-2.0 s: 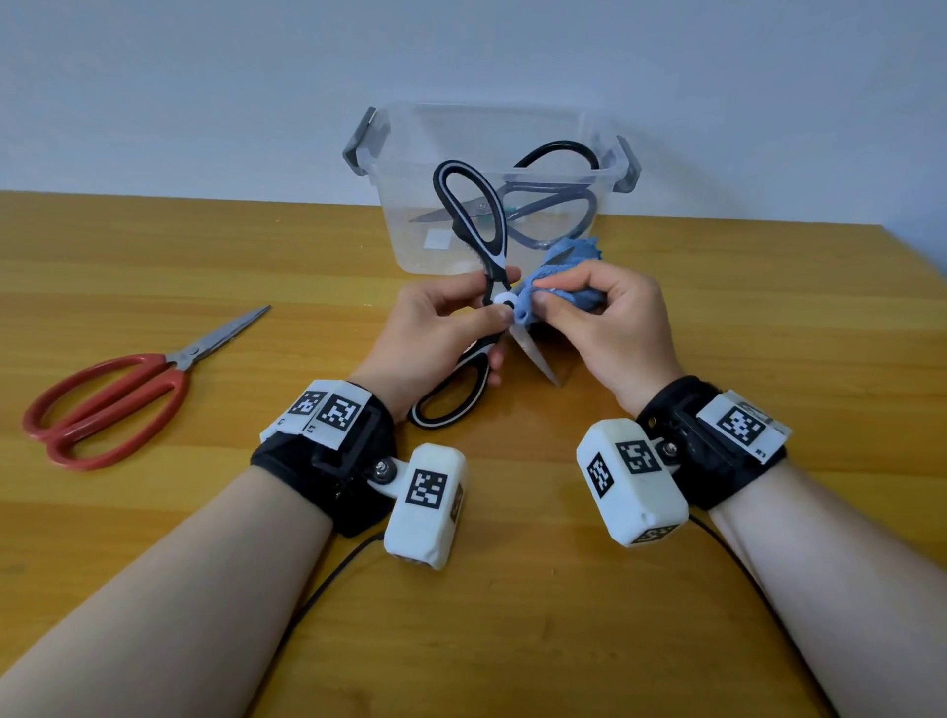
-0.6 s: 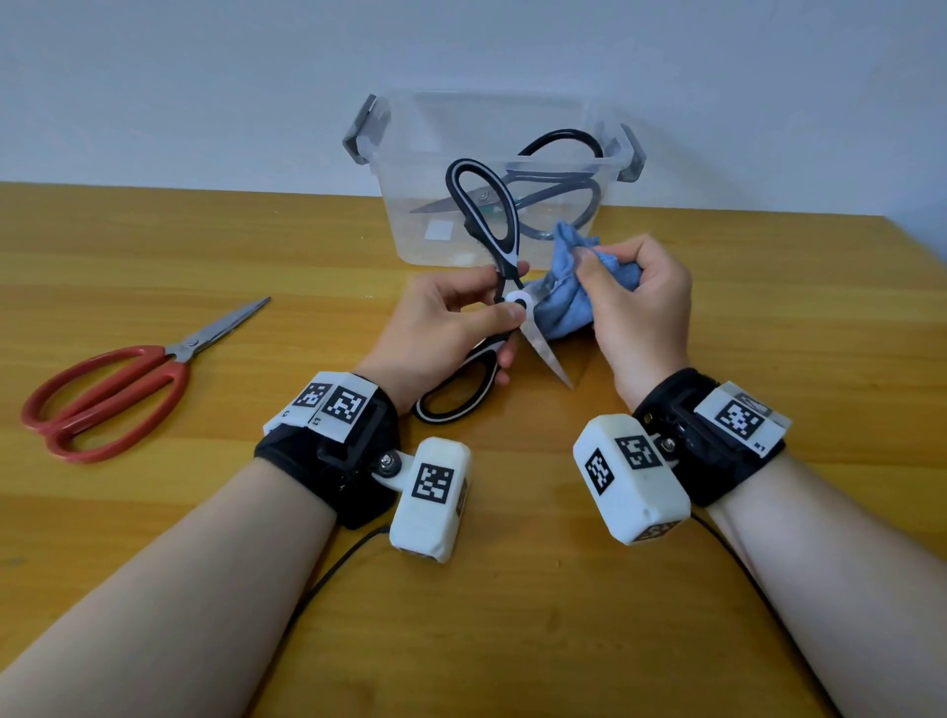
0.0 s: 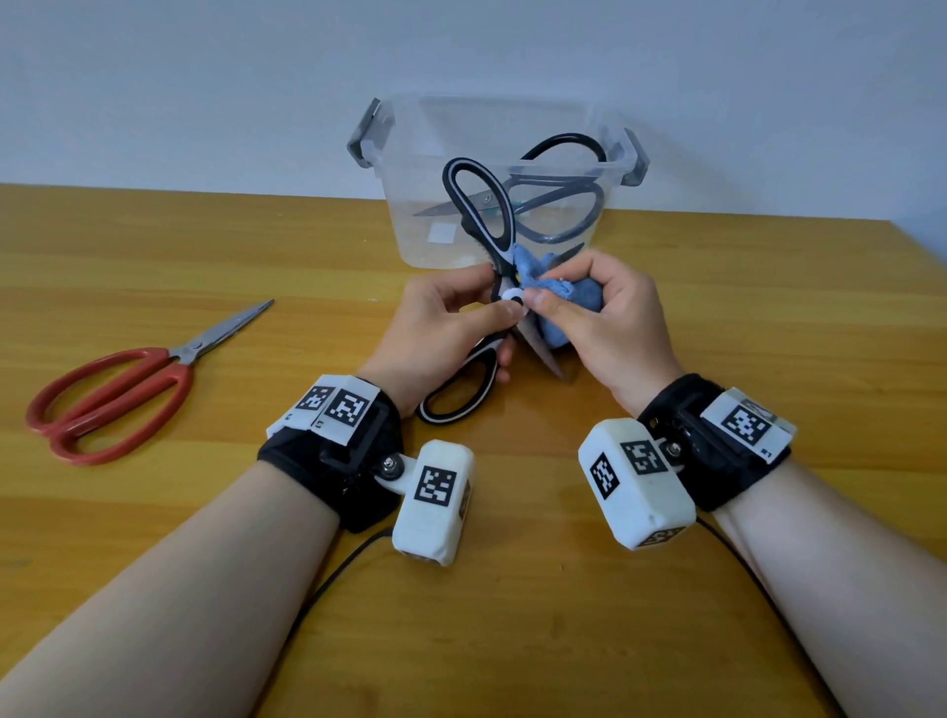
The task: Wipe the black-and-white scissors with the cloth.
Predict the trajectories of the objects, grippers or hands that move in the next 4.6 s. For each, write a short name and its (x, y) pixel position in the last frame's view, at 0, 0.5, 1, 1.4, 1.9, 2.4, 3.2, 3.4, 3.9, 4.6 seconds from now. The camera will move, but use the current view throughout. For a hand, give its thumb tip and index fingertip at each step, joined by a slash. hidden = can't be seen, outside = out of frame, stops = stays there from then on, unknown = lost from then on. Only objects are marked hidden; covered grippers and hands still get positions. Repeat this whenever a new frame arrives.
blue cloth: (559, 293) (550, 301) (549, 299) (619, 258) (565, 265) (557, 293) (557, 309) (565, 304) (560, 307) (570, 296)
left hand: (516, 309)/(515, 315) (513, 307)/(517, 298) (515, 309)/(527, 295) (510, 306)/(503, 295) (506, 298)/(512, 258) (512, 303)/(523, 280) (516, 311)/(530, 284) (521, 317)/(534, 290) (519, 315)/(532, 298) (515, 314)/(527, 284)
right hand: (528, 288)/(545, 288) (527, 292)/(528, 270) (529, 290)/(536, 272) (645, 236)/(653, 227) (578, 260)/(580, 233) (534, 297)/(519, 273) (530, 300)/(525, 282) (560, 268)/(560, 258) (537, 281)/(545, 260) (553, 270)/(565, 246)

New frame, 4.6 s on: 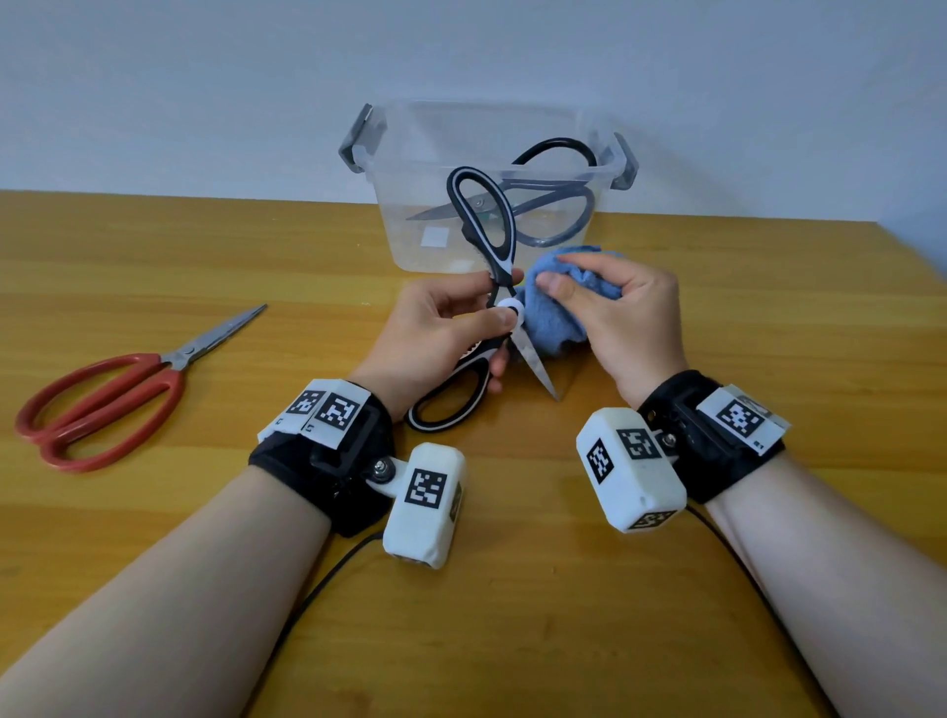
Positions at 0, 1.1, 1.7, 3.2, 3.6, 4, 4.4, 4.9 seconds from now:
black-and-white scissors: (509, 309) (494, 253) (494, 262) (496, 204) (482, 210) (469, 232) (433, 242) (487, 281)
blue cloth: (561, 299) (531, 302) (535, 317) (534, 315) (522, 337) (525, 334) (539, 331) (556, 285)
left hand: (507, 317)/(519, 287) (475, 276)/(482, 253) (473, 297)/(481, 294) (485, 262)/(492, 256) (424, 227)/(464, 240) (461, 248)/(470, 267) (429, 248)/(448, 266) (492, 281)/(489, 296)
right hand: (544, 274)/(556, 250) (577, 250)/(557, 258) (658, 222)/(551, 286) (590, 253)/(552, 259) (546, 298)/(536, 315) (519, 337)/(512, 331) (553, 278)/(538, 278) (557, 286)/(574, 248)

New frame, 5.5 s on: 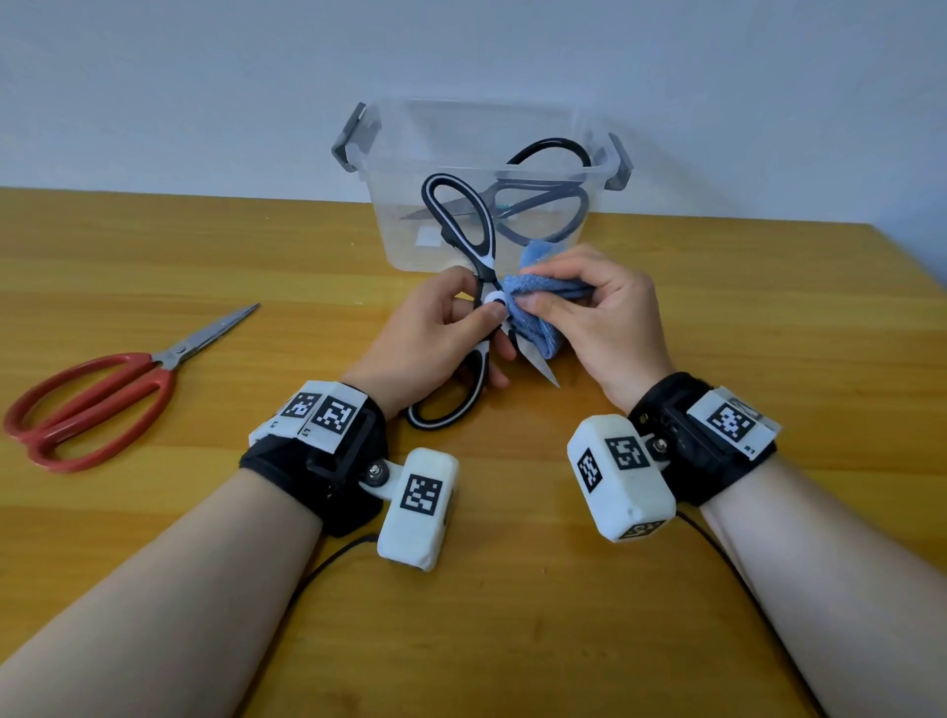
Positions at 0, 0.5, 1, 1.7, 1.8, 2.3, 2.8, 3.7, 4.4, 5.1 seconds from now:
black-and-white scissors: (494, 303) (498, 310) (487, 302) (498, 312) (499, 307) (486, 301) (486, 306) (489, 294) (484, 282) (464, 271)
blue cloth: (540, 298) (562, 295) (567, 286) (568, 295) (573, 293) (536, 279) (553, 275) (539, 270) (544, 267) (527, 275)
left hand: (500, 306)/(485, 317) (502, 317)/(484, 320) (495, 309)/(476, 310) (503, 319)/(485, 322) (502, 316)/(484, 320) (492, 307)/(483, 311) (492, 308)/(489, 315) (496, 298)/(475, 305) (488, 285)/(477, 298) (468, 271)/(466, 282)
right hand: (521, 296)/(527, 269) (557, 277)/(597, 286) (546, 277)/(520, 264) (545, 273)/(546, 277) (575, 263)/(576, 265) (549, 287)/(545, 236) (508, 310)/(508, 269) (561, 252)/(548, 262) (550, 273)/(565, 260) (540, 275)/(549, 267)

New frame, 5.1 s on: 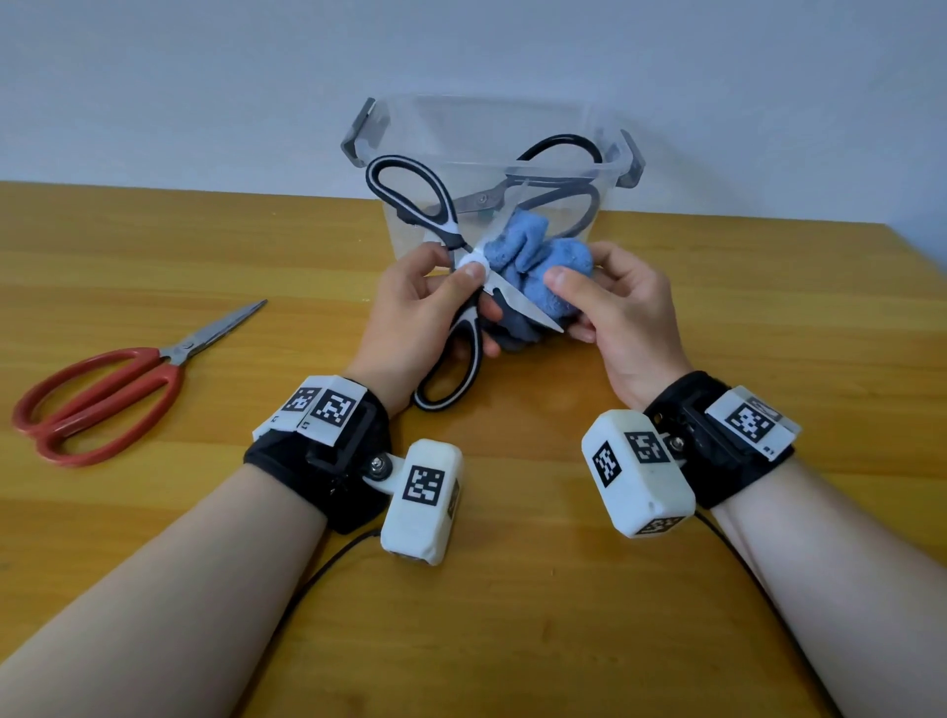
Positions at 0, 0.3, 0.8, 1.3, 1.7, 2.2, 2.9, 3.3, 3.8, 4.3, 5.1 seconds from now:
black-and-white scissors: (473, 268) (495, 282) (482, 270) (485, 278) (497, 295) stops
blue cloth: (537, 272) (571, 272) (544, 292) (540, 282) (534, 294) (533, 295) (552, 303) (536, 307) (550, 317) (535, 314) (535, 294)
left hand: (477, 268)/(475, 280) (498, 286)/(485, 291) (490, 267)/(490, 273) (492, 276)/(488, 281) (503, 294)/(513, 291) (501, 292)/(511, 289) (500, 291)/(509, 269) (504, 299)/(501, 317) (501, 290)/(505, 299) (499, 295)/(502, 309) (502, 302)/(507, 306)
right hand: (550, 273)/(559, 265) (597, 253)/(606, 255) (555, 288)/(595, 312) (557, 272)/(544, 245) (527, 299)/(518, 288) (534, 293)/(517, 268) (568, 285)/(550, 276) (539, 293)/(521, 274) (567, 290)/(548, 293) (540, 302)/(520, 301) (545, 270)/(526, 251)

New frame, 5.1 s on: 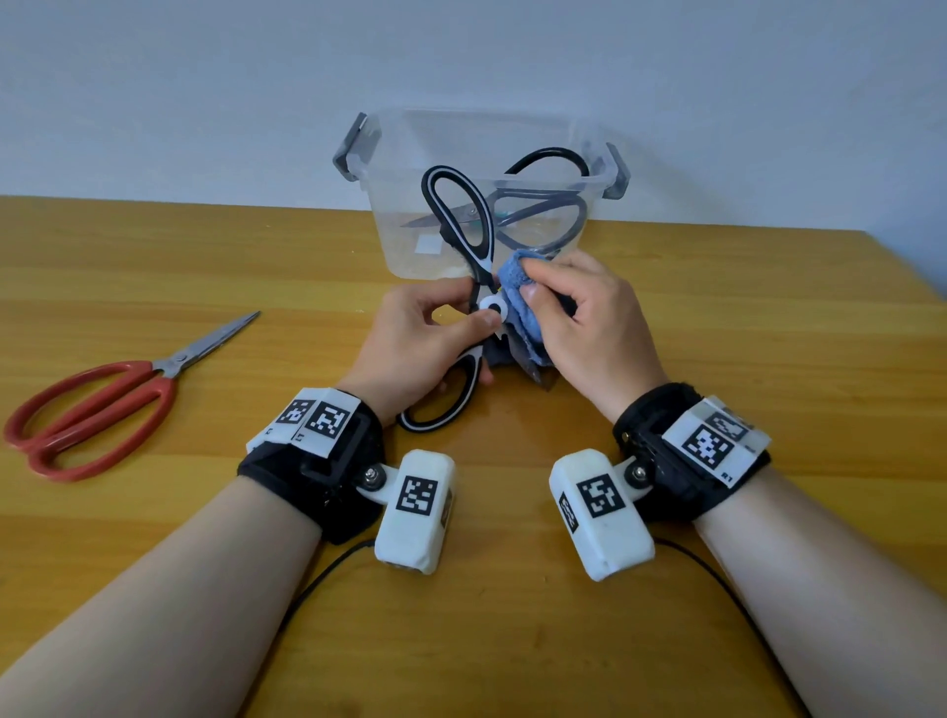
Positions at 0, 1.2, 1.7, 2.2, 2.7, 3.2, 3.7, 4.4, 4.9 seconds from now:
black-and-white scissors: (491, 308) (500, 310) (487, 302) (486, 309) (492, 305) (481, 293) (474, 285) (454, 268) (416, 242)
blue cloth: (525, 303) (537, 326) (580, 280) (520, 311) (569, 294) (534, 299) (555, 285) (554, 288) (542, 355)
left hand: (493, 312)/(498, 316) (506, 310)/(475, 307) (495, 303)/(462, 302) (497, 309)/(480, 303) (497, 305)/(467, 309) (485, 291)/(457, 292) (480, 282)/(448, 290) (452, 267)/(444, 281) (424, 241)/(427, 250)
right hand: (534, 281)/(516, 262) (546, 291)/(521, 291) (628, 241)/(601, 223) (514, 309)/(506, 289) (601, 254)/(604, 243) (555, 286)/(538, 313) (588, 251)/(588, 254) (600, 247)/(599, 248) (554, 288)/(560, 288)

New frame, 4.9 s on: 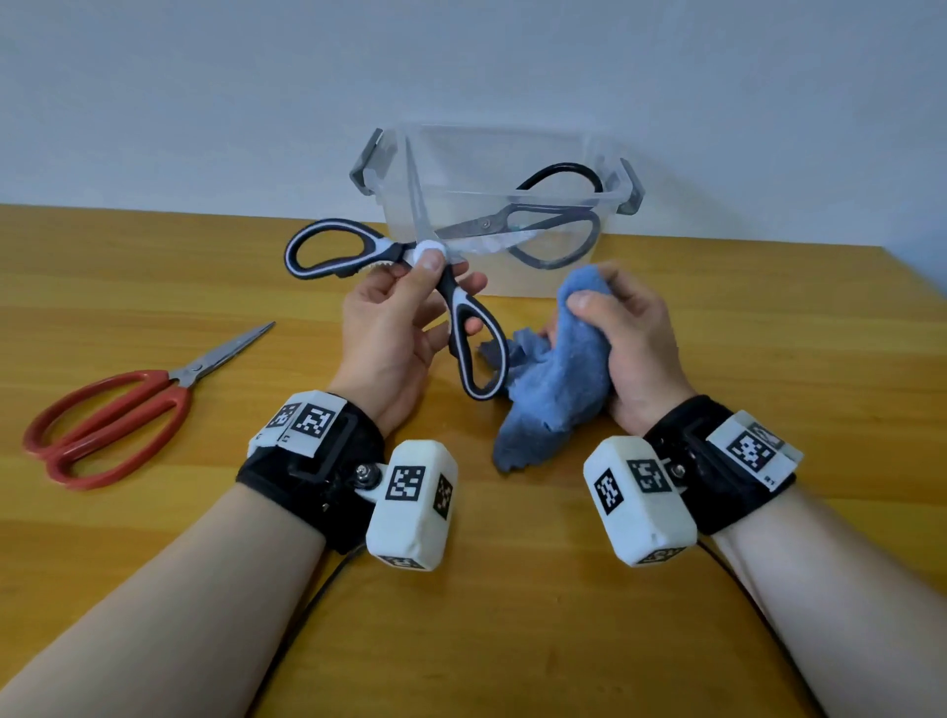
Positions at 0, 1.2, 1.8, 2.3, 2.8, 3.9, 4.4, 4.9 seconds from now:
black-and-white scissors: (431, 256) (474, 285) (469, 289) (461, 290) stops
blue cloth: (555, 370) (519, 353) (511, 350) (510, 360) (506, 369) (513, 352) (500, 369) (500, 373)
left hand: (439, 255)/(442, 265) (475, 285)/(481, 293) (473, 285)/(469, 313) (456, 282)/(466, 305) (459, 283)/(471, 309) (462, 277)/(465, 297) stops
right hand: (568, 304)/(574, 304) (526, 306)/(517, 269) (521, 305)/(517, 267) (531, 314)/(522, 277) (517, 318)/(508, 277) (538, 306)/(533, 265) (521, 317)/(516, 278) (516, 320)/(509, 284)

